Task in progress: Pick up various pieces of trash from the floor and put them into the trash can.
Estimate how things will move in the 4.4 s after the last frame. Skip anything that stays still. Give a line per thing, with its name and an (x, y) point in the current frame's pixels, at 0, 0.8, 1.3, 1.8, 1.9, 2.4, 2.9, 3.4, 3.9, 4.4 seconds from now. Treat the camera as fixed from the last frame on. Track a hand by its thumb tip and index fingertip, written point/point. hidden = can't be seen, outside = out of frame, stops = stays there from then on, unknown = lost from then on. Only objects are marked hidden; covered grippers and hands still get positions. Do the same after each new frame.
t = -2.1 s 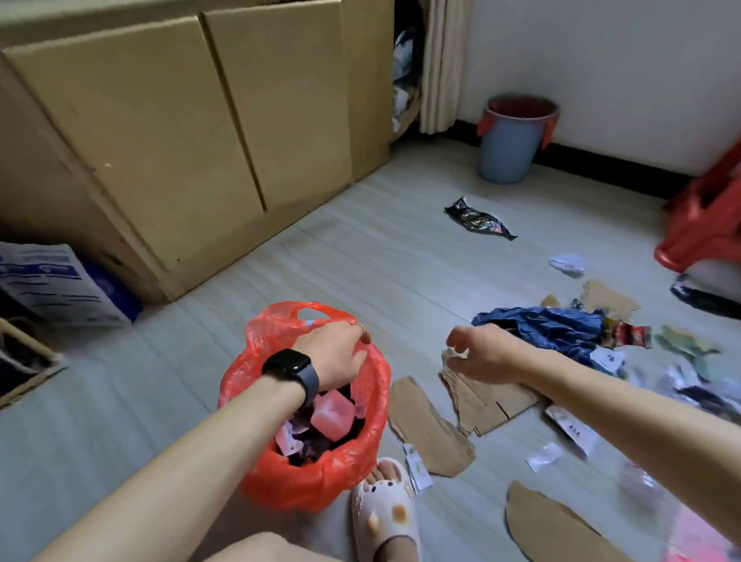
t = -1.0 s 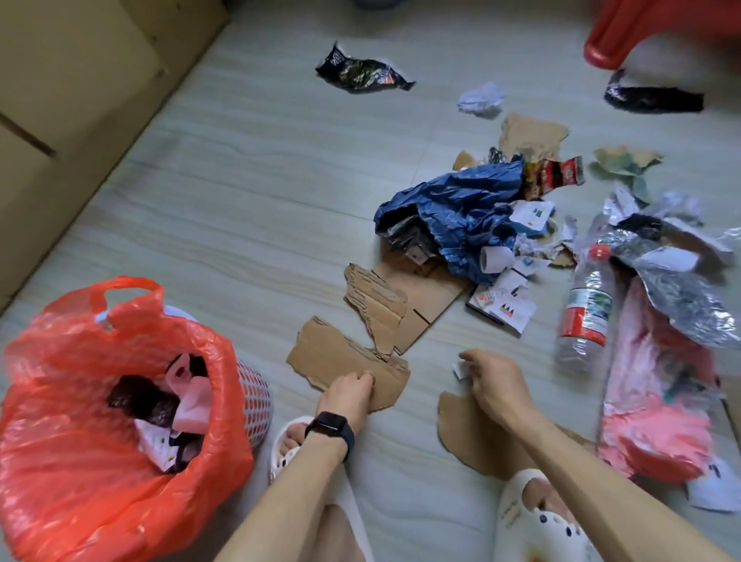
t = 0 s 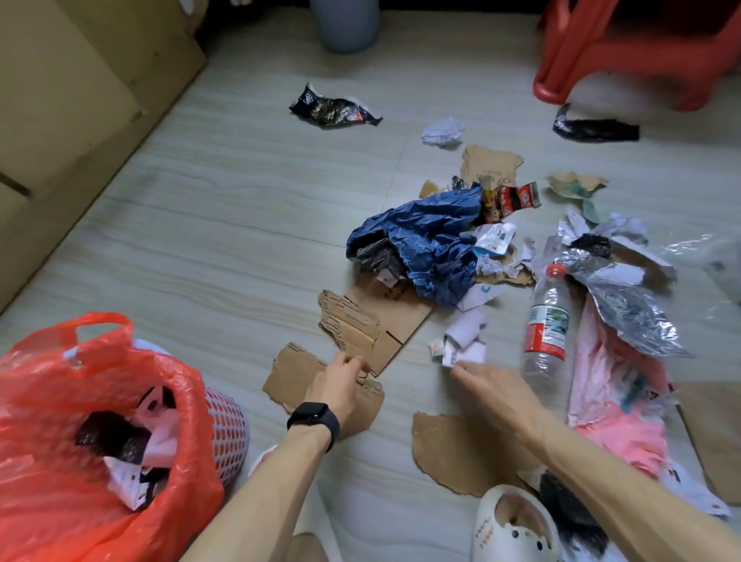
small flat white box: (465, 352) (198, 377) (115, 442) (141, 453) stops
curled white paper piece: (465, 328) (460, 349) stops
crumpled black plastic wad: (570, 508) (570, 508) (570, 508) (570, 508) (570, 508) (570, 508) (570, 508) (561, 502) (515, 454) (440, 425)
white paper scraps: hidden hidden hidden hidden hidden outside outside (583, 546) (638, 504) (675, 443)
rounded torn cardboard piece: (469, 452) (469, 452) (469, 452) (469, 452) (469, 452) (469, 452) (469, 452) (469, 452) (483, 465) (440, 443)
left hand: (342, 381)/(366, 365) outside/(41, 401) (23, 482)/(26, 442) (26, 465)/(41, 409) (59, 415)/(81, 359) (554, 454)/(560, 394) (571, 534)/(608, 513) (536, 508)/(541, 502) (523, 455)/(504, 449) (434, 423)/(429, 426)
right hand: (475, 393)/(450, 367) (168, 369)/(163, 352) (66, 484)/(51, 432) (158, 440)/(146, 393) (198, 412)/(200, 370) outside outside/(662, 544) (608, 546)/(609, 542) (680, 533)/(663, 514) (698, 461)/(710, 440)

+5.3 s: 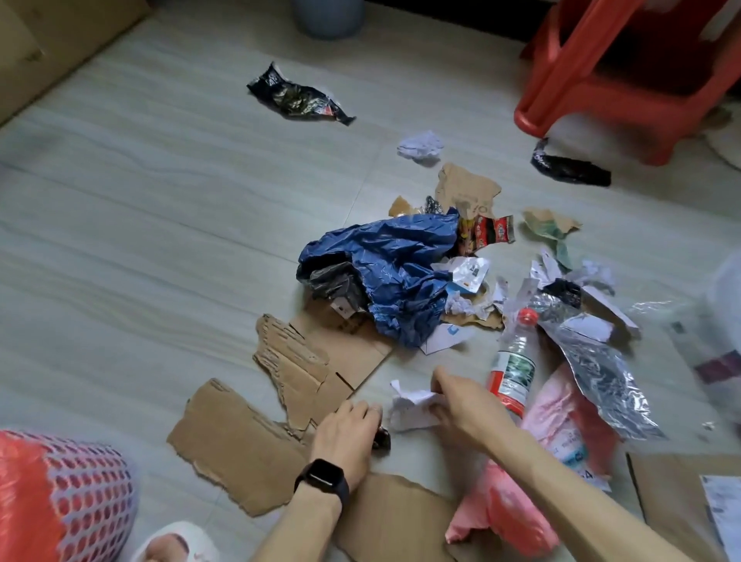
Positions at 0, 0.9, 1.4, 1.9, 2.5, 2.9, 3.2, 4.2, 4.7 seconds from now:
crumpled black plastic wad: (381, 440) (273, 420) outside outside stops
white paper scraps: (413, 408) (410, 453) outside hidden hidden hidden hidden hidden hidden
white and blue wrapper: (467, 272) (467, 272) (467, 272) (467, 272) (467, 272) (467, 272) (467, 272) (433, 342) (332, 355)
torn white paper scrap: hidden hidden hidden hidden hidden (497, 299) (497, 299) (460, 310) (482, 314)
left hand: (355, 427)/(373, 409) (252, 419)/(250, 408) outside outside unknown
right hand: (435, 404)/(436, 387) (430, 457)/(431, 448) outside outside unknown

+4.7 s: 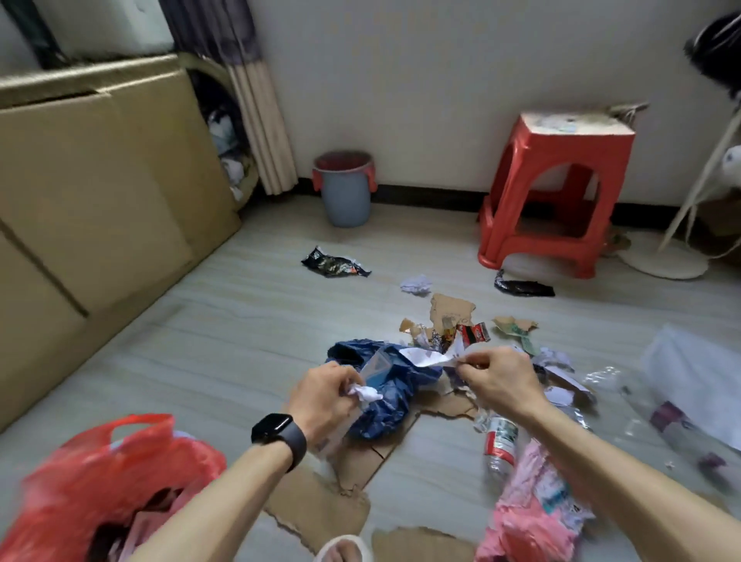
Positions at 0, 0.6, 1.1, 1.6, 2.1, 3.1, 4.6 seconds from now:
crumpled blue plastic bag: (384, 385) (384, 385) (384, 385) (384, 385) (384, 385) (370, 391) (468, 458)
white and blue wrapper: (368, 385) (54, 539) outside hidden hidden hidden hidden
torn white paper scrap: (431, 356) (124, 491) (110, 552) hidden hidden hidden hidden
left hand: (363, 392)/(361, 391) (36, 527)/(39, 534) outside/(67, 558) (178, 453)/(187, 438) (335, 406)/(336, 390) (364, 352)/(357, 346) (470, 407)/(467, 383)
right hand: (457, 364)/(453, 367) (171, 472)/(177, 486) (131, 551)/(137, 512) (272, 448)/(277, 417) (422, 394)/(426, 369) (405, 409)/(419, 363) (480, 398)/(474, 373)

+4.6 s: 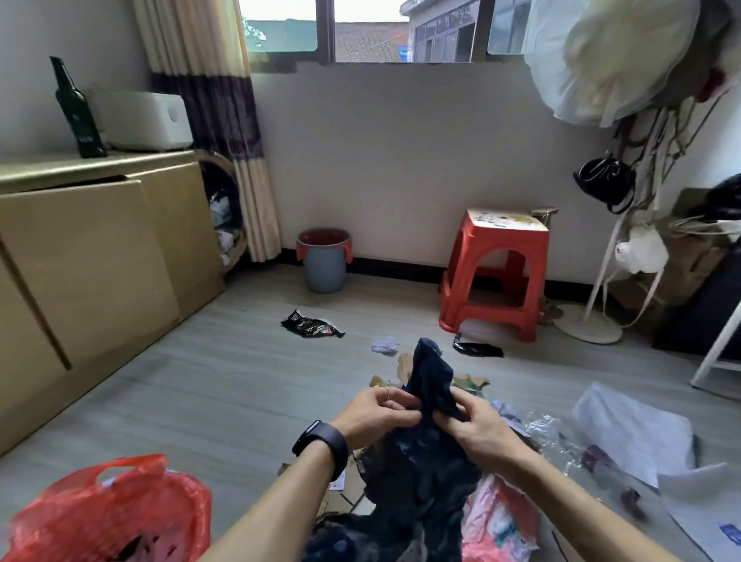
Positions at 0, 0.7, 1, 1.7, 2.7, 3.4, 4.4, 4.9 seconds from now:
crumpled blue plastic bag: (419, 458) (434, 492) (410, 457) (404, 470) (400, 465) (388, 450) (397, 457) (391, 444)
left hand: (420, 418)/(418, 403) (426, 424)/(399, 436) (413, 439)/(404, 421) (373, 409)/(399, 399) (354, 407)/(375, 401) (351, 413)/(358, 406) (374, 454)/(370, 441) (353, 410)/(366, 390)
right hand: (426, 410)/(423, 394) (441, 429)/(419, 431) (439, 441)/(432, 401) (467, 420)/(445, 409) (459, 403)/(445, 396) (445, 415)/(440, 404) (452, 428)/(442, 400) (433, 422)/(425, 402)

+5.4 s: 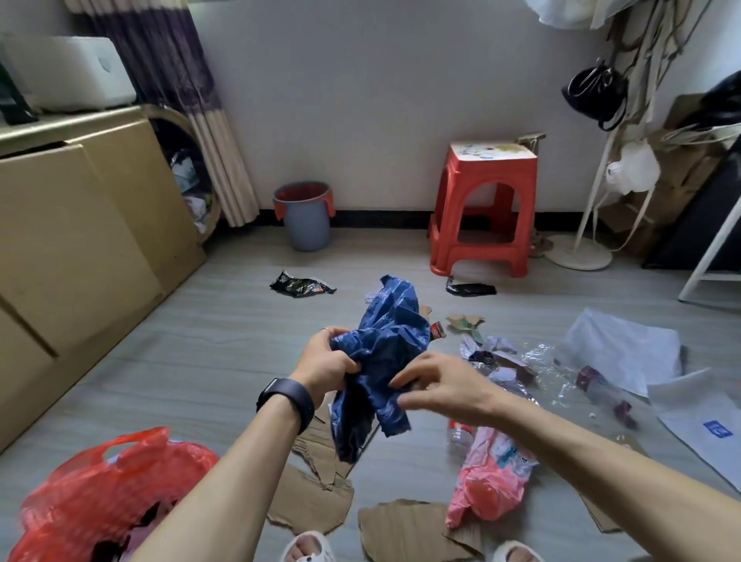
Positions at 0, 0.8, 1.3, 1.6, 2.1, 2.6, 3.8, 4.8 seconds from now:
crumpled blue plastic bag: (380, 353) (395, 401) (404, 386) (401, 345) (393, 357) (395, 352) (188, 522) (158, 537)
left hand: (354, 369)/(355, 337) (392, 382)/(401, 357) (394, 368)/(414, 346) (417, 341)/(393, 310) (372, 356)/(383, 345) (393, 342)/(386, 316) (211, 526)/(191, 494) (171, 483)/(162, 452)
right hand: (396, 400)/(389, 378) (416, 375)/(405, 354) (419, 343)/(416, 337) (429, 362)/(419, 349) (408, 337)/(409, 328) (419, 352)/(407, 334) (207, 493)/(204, 439) (217, 454)/(222, 418)

